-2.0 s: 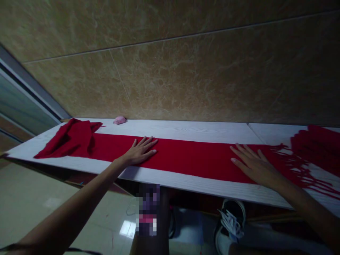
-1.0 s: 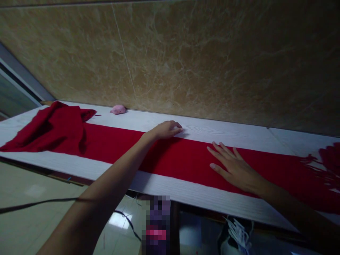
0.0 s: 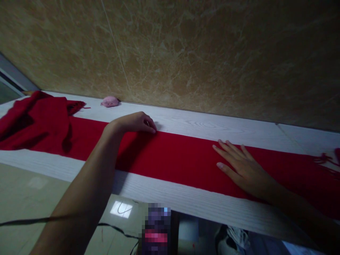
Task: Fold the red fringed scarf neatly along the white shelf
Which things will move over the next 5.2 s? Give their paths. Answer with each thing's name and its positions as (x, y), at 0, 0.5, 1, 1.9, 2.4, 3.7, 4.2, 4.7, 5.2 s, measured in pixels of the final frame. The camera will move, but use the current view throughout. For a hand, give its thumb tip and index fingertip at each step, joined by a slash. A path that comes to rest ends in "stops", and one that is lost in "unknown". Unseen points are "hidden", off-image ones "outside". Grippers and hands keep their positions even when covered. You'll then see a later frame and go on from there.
left hand: (154, 133)/(154, 132) (154, 130)/(154, 131) (159, 128)/(156, 130) (167, 119)/(155, 126) (163, 116)/(161, 112) (184, 149)/(187, 134) (159, 177)/(159, 175) (161, 171)/(160, 172) (166, 169)/(166, 170)
right hand: (217, 163)/(212, 148) (218, 163)/(212, 147) (219, 162)/(213, 146) (221, 162)/(215, 146) (219, 162)/(214, 146) (185, 160)/(186, 139) (180, 171)/(180, 171) (179, 174)/(179, 176) (178, 176)/(178, 175)

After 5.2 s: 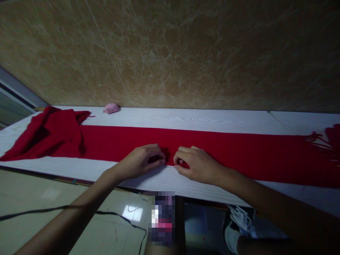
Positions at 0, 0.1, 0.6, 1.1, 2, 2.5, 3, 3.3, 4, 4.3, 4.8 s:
red fringed scarf: (158, 145) (158, 145) (157, 145) (156, 145) (157, 145) (157, 146) (157, 147) (158, 146) (156, 147) (155, 147) (150, 147)
left hand: (165, 161)/(165, 162) (165, 161)/(164, 163) (165, 164)/(165, 165) (163, 164)/(165, 165) (161, 162)/(166, 161) (161, 166)/(165, 166) (163, 158)/(165, 141) (155, 151)/(156, 135) (138, 140)/(140, 129) (138, 141)/(140, 129) (138, 142)/(138, 131)
right hand: (176, 167)/(176, 166) (177, 164)/(177, 166) (178, 161)/(177, 164) (178, 162)/(177, 164) (175, 164)/(176, 165) (175, 165)/(176, 165) (170, 166)/(169, 145) stops

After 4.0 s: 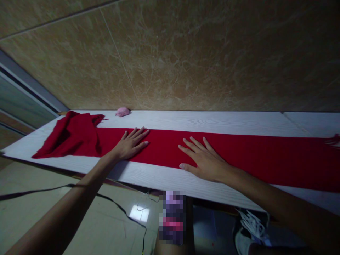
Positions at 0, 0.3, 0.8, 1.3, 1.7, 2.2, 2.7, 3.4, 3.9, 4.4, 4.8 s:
red fringed scarf: (165, 148) (164, 148) (159, 148) (147, 148) (152, 148) (186, 152) (184, 152) (174, 150) (172, 149) (175, 151) (164, 152)
left hand: (148, 142)/(149, 130) (148, 142)/(149, 131) (148, 144)/(148, 133) (139, 139)/(140, 145) (145, 145)/(149, 134) (184, 151)/(181, 135) (166, 151)/(166, 136) (129, 155)/(139, 147) (122, 158)/(135, 149) (116, 146)/(122, 139) (113, 146)/(116, 147)
right hand: (179, 166)/(178, 147) (178, 167)/(177, 147) (178, 167)/(178, 147) (183, 152)/(178, 138) (179, 156)/(174, 144) (226, 158)/(219, 146) (246, 167)/(237, 150) outside/(314, 216) outside (326, 226)/(288, 177) (187, 159)/(184, 143)

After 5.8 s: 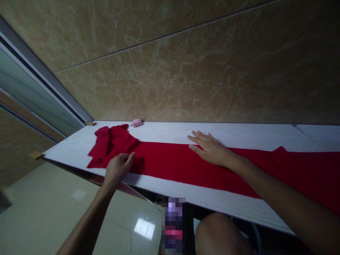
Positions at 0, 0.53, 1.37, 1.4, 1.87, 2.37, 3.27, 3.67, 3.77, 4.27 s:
left hand: (135, 153)/(127, 165) (128, 153)/(123, 164) unknown
right hand: (190, 146)/(188, 137) (186, 146)/(184, 140) (188, 145)/(185, 141) (188, 145)/(185, 141) (189, 146)/(186, 142) (188, 147)/(185, 143) (180, 163)/(175, 151) stops

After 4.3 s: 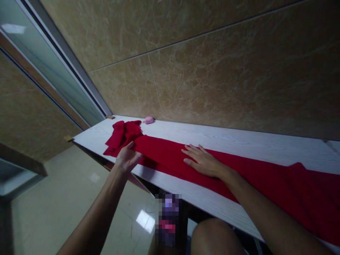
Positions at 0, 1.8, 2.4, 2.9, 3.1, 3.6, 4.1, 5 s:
red fringed scarf: (176, 159) (173, 159) (171, 159) (170, 159) (170, 158) (171, 159) (167, 159) (167, 159)
left hand: (134, 141)/(143, 137) (133, 144)/(126, 155) (132, 154)/(126, 158) (131, 155)/(122, 158) (131, 157)/(122, 158) (130, 157)/(124, 157) (131, 154)/(126, 155) (132, 155)/(127, 156)
right hand: (183, 160)/(180, 151) (183, 178)/(181, 152) stops

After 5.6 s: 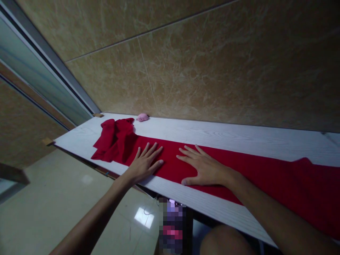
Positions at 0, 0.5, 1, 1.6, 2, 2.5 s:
red fringed scarf: (173, 161) (172, 163) (193, 167) (182, 166) (182, 161) (173, 164)
left hand: (160, 160)/(161, 148) (165, 163)/(163, 148) (192, 174)/(184, 152) (144, 149)/(153, 143) (125, 146)/(128, 142) (91, 132)/(93, 136)
right hand: (180, 188)/(176, 157) (179, 186)/(176, 155) (212, 188)/(200, 162) (167, 151)/(169, 141) (171, 159)/(172, 148) (178, 164)/(178, 152)

